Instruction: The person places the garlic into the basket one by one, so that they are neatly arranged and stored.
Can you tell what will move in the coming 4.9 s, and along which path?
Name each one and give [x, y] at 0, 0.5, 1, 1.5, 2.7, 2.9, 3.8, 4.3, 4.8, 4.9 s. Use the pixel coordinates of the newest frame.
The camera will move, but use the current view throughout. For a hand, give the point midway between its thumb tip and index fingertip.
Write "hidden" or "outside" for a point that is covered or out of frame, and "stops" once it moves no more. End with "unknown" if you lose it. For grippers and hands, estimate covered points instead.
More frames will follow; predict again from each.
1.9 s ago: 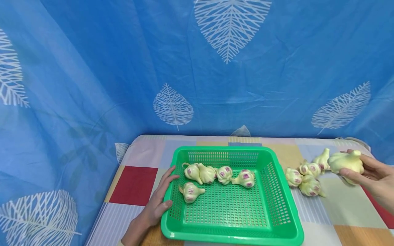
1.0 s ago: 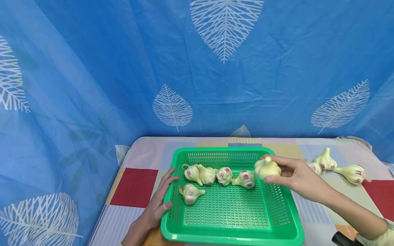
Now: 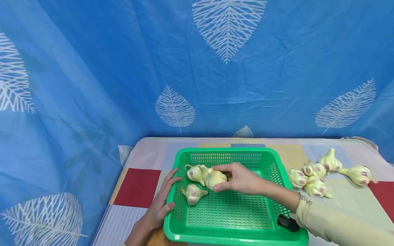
garlic bulb: [215, 180] [213, 192] [210, 195] [211, 195] [212, 198] stops
right hand: [214, 179] [208, 194] [206, 200] [208, 200] [216, 182] [218, 179] [268, 164] [315, 175] [351, 189] [353, 191]

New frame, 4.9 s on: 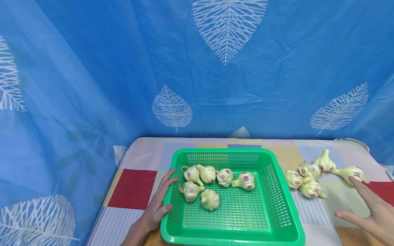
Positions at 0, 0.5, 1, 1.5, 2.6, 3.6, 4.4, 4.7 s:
garlic bulb: [310, 188] [310, 188] [310, 188] [310, 188] [307, 185] [312, 156] [273, 166] [253, 173]
right hand: [346, 191] [334, 197] [326, 192] [316, 188] [310, 186] [321, 158] [279, 166] [257, 171]

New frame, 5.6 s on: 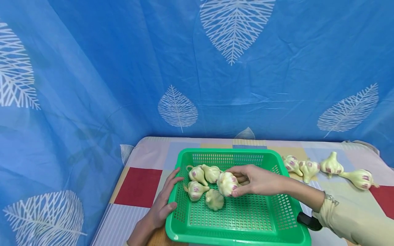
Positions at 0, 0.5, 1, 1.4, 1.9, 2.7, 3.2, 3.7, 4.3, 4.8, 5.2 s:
garlic bulb: [228, 183] [229, 194] stops
right hand: [229, 184] [231, 197] [228, 199] [228, 196] [231, 186] [248, 171] [280, 167] [327, 176] unknown

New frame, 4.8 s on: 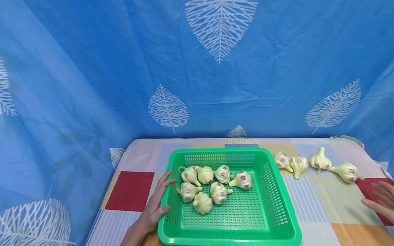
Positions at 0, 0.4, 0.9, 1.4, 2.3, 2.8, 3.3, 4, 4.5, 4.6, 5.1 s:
long-stemmed garlic bulb: [347, 173] [347, 173] [349, 172] [350, 171] [366, 164] [361, 157] [355, 150] [298, 163] [274, 179] [268, 183] [250, 195]

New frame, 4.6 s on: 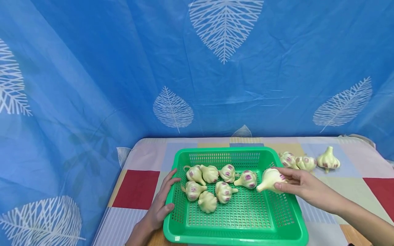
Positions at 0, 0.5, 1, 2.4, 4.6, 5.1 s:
long-stemmed garlic bulb: [273, 180] [255, 192] [248, 191] stops
right hand: [277, 176] [252, 195] [248, 190] [255, 174] [371, 175] [350, 166]

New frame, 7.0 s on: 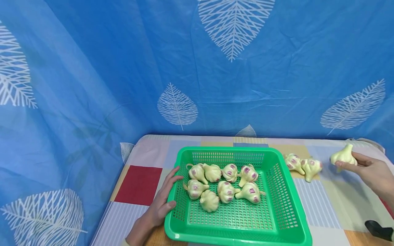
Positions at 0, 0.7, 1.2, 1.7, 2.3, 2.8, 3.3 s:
garlic bulb: [344, 158] [355, 136] [303, 151] [261, 180] [224, 210] [205, 217] [199, 216]
right hand: [350, 154] [357, 133] [305, 148] [260, 180] [221, 215] [201, 224] [195, 219]

